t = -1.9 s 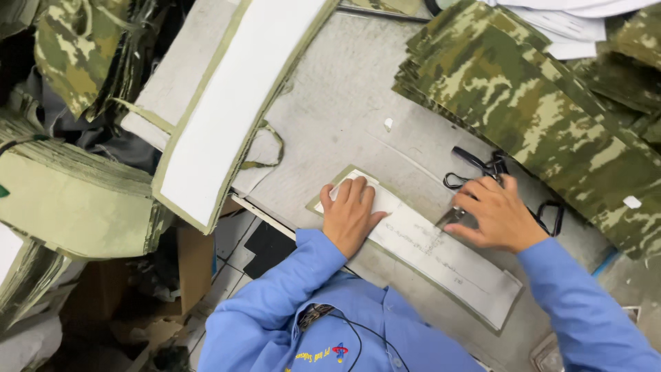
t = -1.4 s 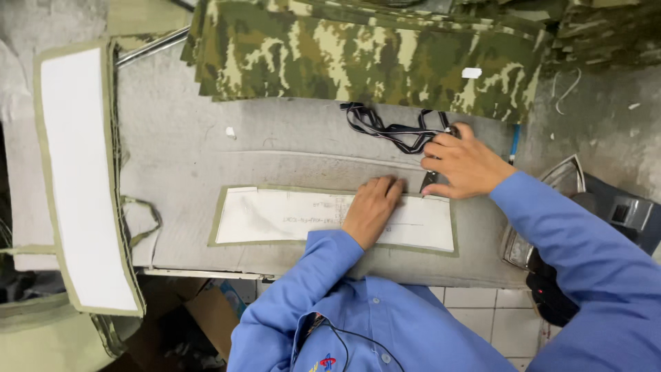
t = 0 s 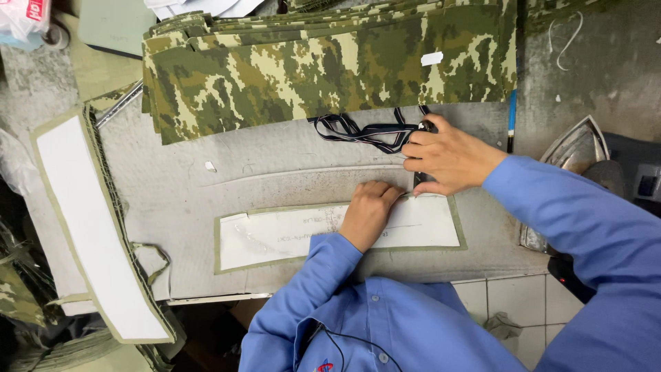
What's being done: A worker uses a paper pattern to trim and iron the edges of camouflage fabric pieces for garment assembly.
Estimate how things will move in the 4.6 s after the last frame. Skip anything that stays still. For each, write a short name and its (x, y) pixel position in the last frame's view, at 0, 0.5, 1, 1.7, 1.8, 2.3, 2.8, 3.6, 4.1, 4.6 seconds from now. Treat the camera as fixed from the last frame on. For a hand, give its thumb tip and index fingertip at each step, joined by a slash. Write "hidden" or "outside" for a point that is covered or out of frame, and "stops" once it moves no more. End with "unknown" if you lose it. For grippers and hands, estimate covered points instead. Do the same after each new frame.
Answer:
black thread snips with lanyard: (422, 167) (435, 130) stops
steam iron: (570, 176) (570, 176) (502, 207) (374, 196) (368, 196) (321, 201) (381, 227) (594, 196) stops
white paper pattern: (337, 229) (337, 229) (337, 229) (337, 229) (337, 229) (337, 229) (337, 229) (348, 213) (327, 156) (259, 182)
camouflage fabric piece with white lining: (337, 231) (337, 231) (337, 231) (337, 231) (337, 231) (337, 231) (337, 231) (344, 225) (340, 227) (418, 162)
left hand: (396, 195)/(400, 194) (392, 209)/(407, 199) (389, 209)/(393, 200) (265, 225)/(274, 218) (254, 223)/(261, 214) (218, 243)/(216, 234) (253, 247)/(244, 226) (228, 247)/(226, 246) (238, 245)/(211, 241) (294, 241)/(299, 227)
right hand: (413, 195)/(414, 164) (483, 176)/(489, 131) (499, 239)/(514, 196) (315, 246)/(302, 207) (310, 246)/(293, 209) (247, 256)/(236, 219) (338, 272)/(329, 233) (431, 213)/(443, 195) (416, 168)/(431, 152) (349, 251)/(376, 229)

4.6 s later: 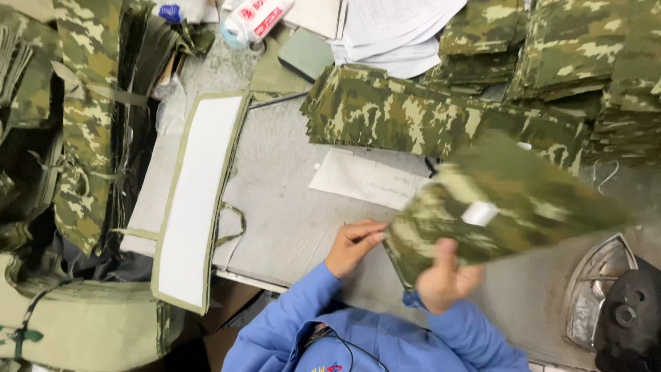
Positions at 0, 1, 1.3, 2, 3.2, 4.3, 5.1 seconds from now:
white paper pattern: (374, 182) (412, 193) stops
camouflage fabric piece with white lining: (491, 212) (636, 51) (636, 51) (636, 51) hidden hidden hidden
camouflage fabric piece with white lining: (198, 198) (201, 183) (203, 180) (408, 292) (438, 258) (443, 256) (448, 261)
small white sticker: hidden hidden hidden hidden (393, 227) (417, 234) (417, 246)
left hand: (382, 236)/(388, 227) (204, 205)/(171, 219) (199, 228)/(166, 239) (375, 268)/(371, 258) (404, 233)/(401, 227) (411, 234)/(418, 233) (406, 239)/(402, 232)
right hand: (448, 241)/(474, 230) (475, 225)/(477, 222) (475, 222)/(475, 221) (460, 283)/(470, 276) (405, 232)/(413, 222) (426, 227)/(422, 232) (410, 253)/(412, 251)

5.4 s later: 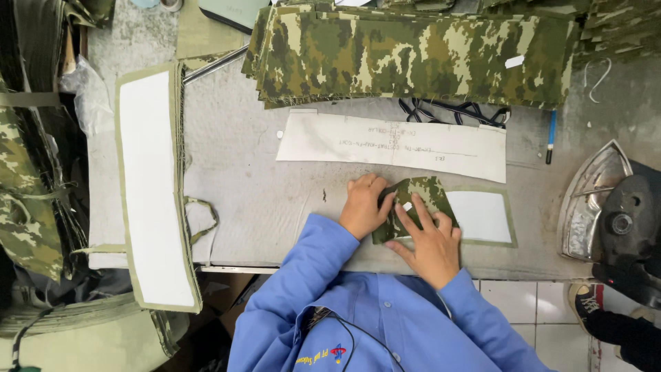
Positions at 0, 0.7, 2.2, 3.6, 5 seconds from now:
black thread snips with lanyard: (499, 117) (499, 117) (499, 117) (289, 175) (476, 161)
white paper pattern: (393, 144) (393, 144) (388, 218) (391, 220) (374, 220)
camouflage fabric piece with white lining: (439, 214) (391, 217) (383, 222) (400, 223) (375, 223)
left hand: (393, 196)/(387, 191) (278, 190)/(261, 173) (286, 222)/(280, 218) (283, 224)/(285, 219) (413, 210)/(393, 179)
right hand: (388, 242)/(398, 208) (502, 209)/(516, 194) (503, 205)/(498, 199) (305, 192)/(312, 168) (473, 180)/(476, 153)

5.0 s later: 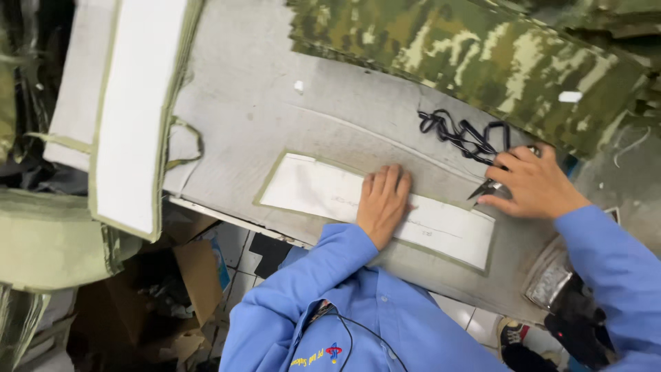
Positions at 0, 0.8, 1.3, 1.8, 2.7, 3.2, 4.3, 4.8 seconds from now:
black thread snips with lanyard: (494, 183) (487, 187) (486, 187) (494, 157) stops
steam iron: (563, 284) (563, 284) (563, 284) (588, 276) (416, 203) (372, 191) (599, 280) (640, 301)
left hand: (412, 210)/(405, 172) (463, 206)/(456, 209) (460, 201)/(459, 203) (455, 216)/(461, 211) (334, 178)/(345, 175) (301, 169)/(299, 171) (284, 180)/(273, 162) (282, 183)/(279, 178)
right hand: (481, 201)/(494, 175) (476, 204)/(486, 180) (478, 204)/(488, 182) (650, 271)/outside (403, 209)/(399, 180) (367, 197)/(362, 170) (651, 263)/outside (491, 239)/(508, 240)

